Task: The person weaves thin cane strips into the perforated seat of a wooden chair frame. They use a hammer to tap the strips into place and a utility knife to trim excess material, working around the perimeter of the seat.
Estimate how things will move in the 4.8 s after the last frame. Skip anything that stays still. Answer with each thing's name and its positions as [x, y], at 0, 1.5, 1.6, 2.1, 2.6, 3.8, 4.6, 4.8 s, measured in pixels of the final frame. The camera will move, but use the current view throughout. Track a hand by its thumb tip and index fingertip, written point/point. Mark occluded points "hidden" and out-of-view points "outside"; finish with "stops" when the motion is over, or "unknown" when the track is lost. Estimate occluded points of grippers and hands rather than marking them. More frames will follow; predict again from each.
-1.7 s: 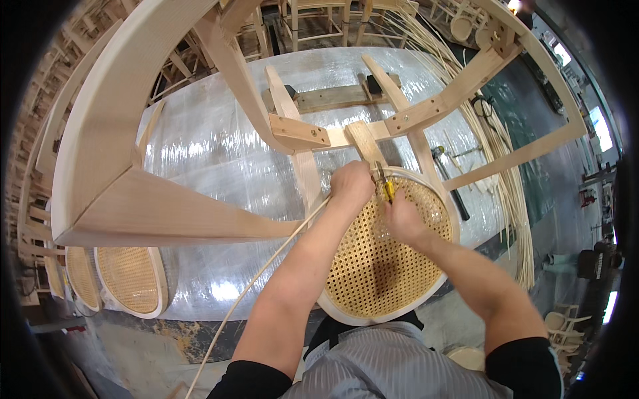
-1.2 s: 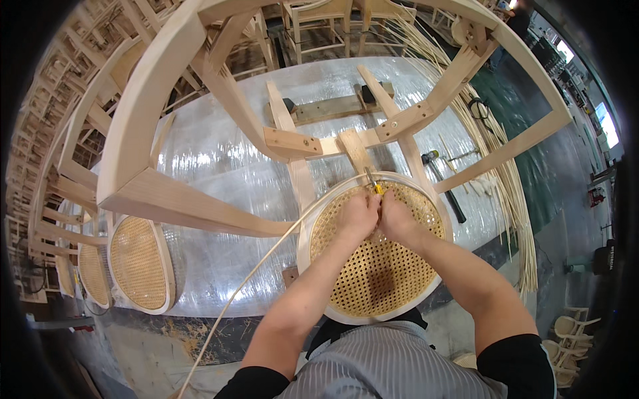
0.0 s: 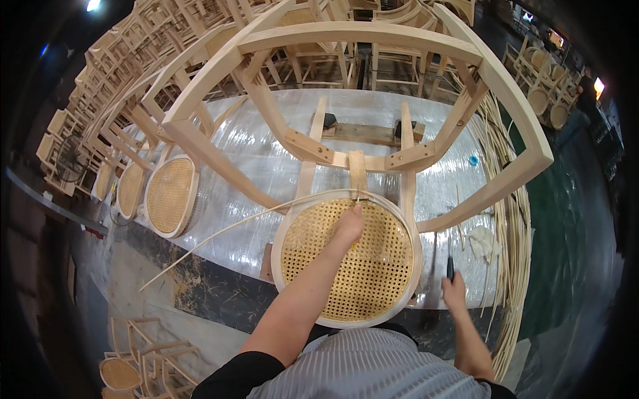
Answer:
yellow utility knife: [357, 202] [357, 201] [361, 200] [359, 199] [361, 203] [349, 247] [429, 278] [437, 241]
black-handled mallet: [450, 261] [383, 200] [387, 202] [385, 198] [396, 203] [473, 269] [476, 254] [468, 257]
small wooden block: [357, 173] [357, 173] [357, 173] [357, 173] [357, 173] [371, 219] [444, 277] [444, 234]
left hand: [356, 204]/[354, 216] [359, 202]/[359, 218] [361, 201]/[362, 218] [357, 199]/[356, 212] [359, 201]/[356, 214] [355, 251]/[345, 247] [433, 293]/[425, 271] [446, 253]/[431, 237]
right hand: [441, 277]/[443, 278] [400, 234]/[400, 229] [401, 232]/[402, 229] [400, 229]/[400, 227] [404, 233]/[406, 230] [450, 293]/[448, 299] [472, 274]/[481, 270] [462, 289]/[472, 284]

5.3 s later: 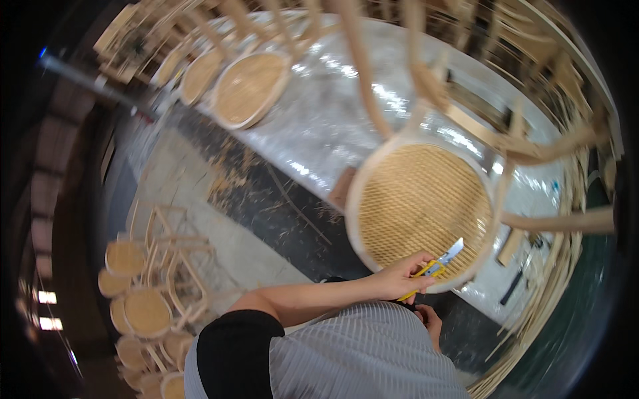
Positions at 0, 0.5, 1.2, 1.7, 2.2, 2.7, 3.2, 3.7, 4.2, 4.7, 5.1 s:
yellow utility knife: [429, 270] [244, 290] [266, 311] [243, 300] [257, 258] [389, 309] [509, 266] [521, 256] stops
long thin cane strip: [298, 207] [298, 207] [291, 202] [272, 211] outside [545, 310] [564, 258] hidden hidden hidden hidden
cane edging strip: [496, 175] [496, 175] [496, 175] [496, 175] [496, 175] [496, 175] [496, 175] [495, 180] [495, 185] [494, 196] [485, 198]
left hand: [429, 279]/[434, 268] [250, 291]/[253, 287] [270, 318]/[271, 318] [250, 301]/[249, 301] [257, 262]/[263, 250] [384, 311]/[402, 297] [510, 276]/[512, 261] [519, 278]/[515, 263] [461, 186]/[472, 179] [489, 169]/[502, 170] [468, 179]/[481, 174]
right hand: [415, 313]/[417, 307] [311, 258]/[315, 257] [315, 228]/[319, 226] [320, 245]/[322, 244] [379, 334]/[382, 325] [476, 338]/[483, 333] [530, 307]/[535, 302] [502, 311]/[503, 307] [493, 230]/[496, 222] stops

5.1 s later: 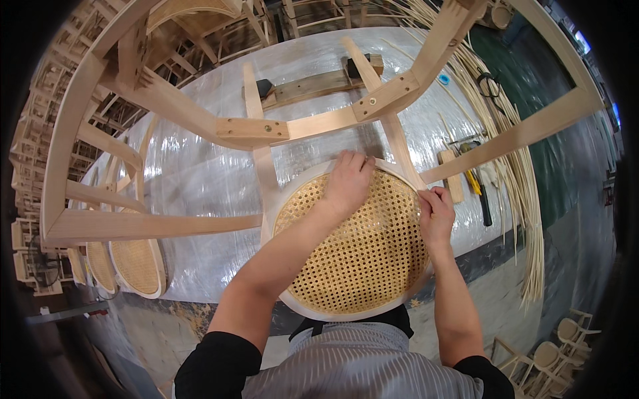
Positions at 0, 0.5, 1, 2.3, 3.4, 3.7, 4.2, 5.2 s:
cane edging strip: [395, 174] [395, 177] [387, 172] [350, 166] [348, 168] [349, 168] [346, 167] [361, 168]
left hand: [364, 176]/[372, 159] [374, 180]/[379, 168] [375, 177]/[378, 168] [329, 157]/[334, 159] [346, 170]/[336, 174] [347, 169]/[337, 174] [344, 164]/[343, 169] [347, 170]/[341, 174]
right hand: [423, 198]/[422, 191] [427, 199]/[426, 193] [410, 182]/[407, 172] [364, 172]/[354, 165] [368, 174]/[356, 169] [369, 174]/[357, 168] [369, 176]/[353, 168] [384, 177]/[371, 168]

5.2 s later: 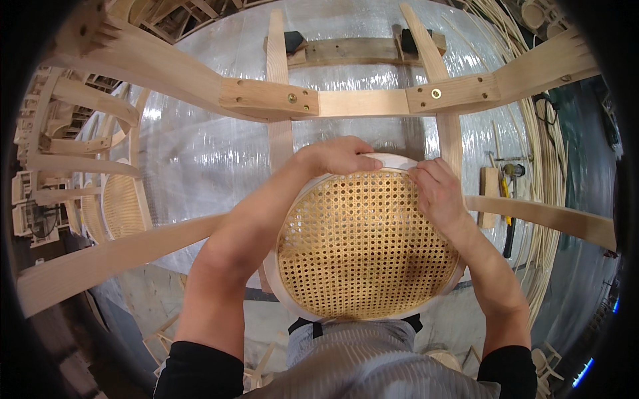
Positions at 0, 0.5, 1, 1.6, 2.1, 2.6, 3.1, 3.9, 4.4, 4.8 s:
cane edging strip: [401, 171] [410, 171] [452, 203] [445, 195] [445, 195] [450, 206] [447, 199] [441, 196] stops
left hand: [382, 165]/[372, 164] [379, 155]/[373, 162] [392, 160]/[402, 139] [431, 209]/[442, 181] [420, 202]/[440, 183] [419, 194]/[435, 181] [429, 171]/[438, 165] [425, 200]/[441, 188] [429, 194]/[443, 187] [430, 191]/[442, 187]
right hand: [423, 185]/[413, 171] [422, 182]/[417, 167] [468, 237]/[475, 224] [447, 218]/[454, 199] [448, 220]/[451, 201] [470, 224]/[476, 211] [460, 215]/[464, 208] [443, 210]/[448, 195] [437, 212]/[448, 192] [436, 213]/[448, 193]

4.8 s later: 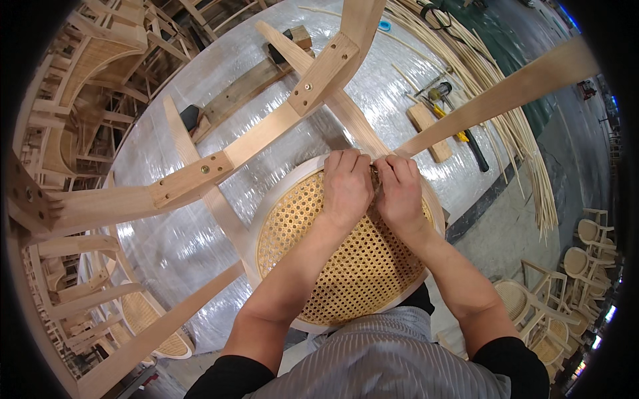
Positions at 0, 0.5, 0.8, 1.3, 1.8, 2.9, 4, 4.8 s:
black-handled mallet: [465, 131] [465, 131] [465, 131] [465, 131] [465, 131] [465, 131] [462, 119] [355, 173]
cane edging strip: [373, 166] [373, 166] [372, 169] [363, 164] [359, 164] [360, 160] [337, 156] [337, 156]
left hand: [362, 167]/[370, 157] [362, 169]/[369, 160] [362, 172]/[369, 165] [338, 176]/[346, 157] [347, 176]/[354, 159] [347, 179]/[350, 157] [289, 167]/[293, 173] [265, 159]/[273, 156]
right hand: [382, 182]/[378, 159] [383, 184]/[378, 160] [382, 187]/[379, 163] [380, 188]/[377, 162] [375, 188]/[370, 162] [366, 184]/[361, 160] [472, 134]/[472, 125] [378, 197]/[367, 185]

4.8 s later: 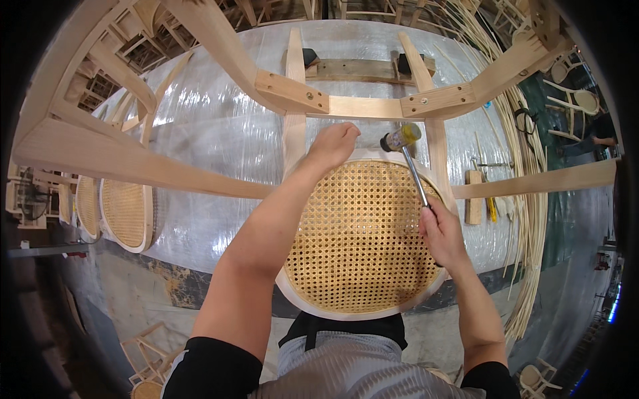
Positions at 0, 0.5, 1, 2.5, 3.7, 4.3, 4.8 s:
black-handled mallet: [418, 183] [410, 185] [417, 184] [450, 257] [463, 233] [463, 227] [451, 218]
cane edging strip: [399, 165] [399, 165] [399, 165] [434, 208] [430, 195] stops
left hand: [354, 128]/[356, 133] [354, 126]/[354, 135] [355, 127]/[356, 135] [426, 207]/[441, 194] [408, 187]/[420, 173] stops
right hand: [423, 211]/[419, 199] [422, 207]/[420, 193] [426, 208]/[426, 188] [446, 281]/[457, 265] [453, 257]/[463, 241] [452, 249]/[460, 229] [450, 249]/[457, 229]

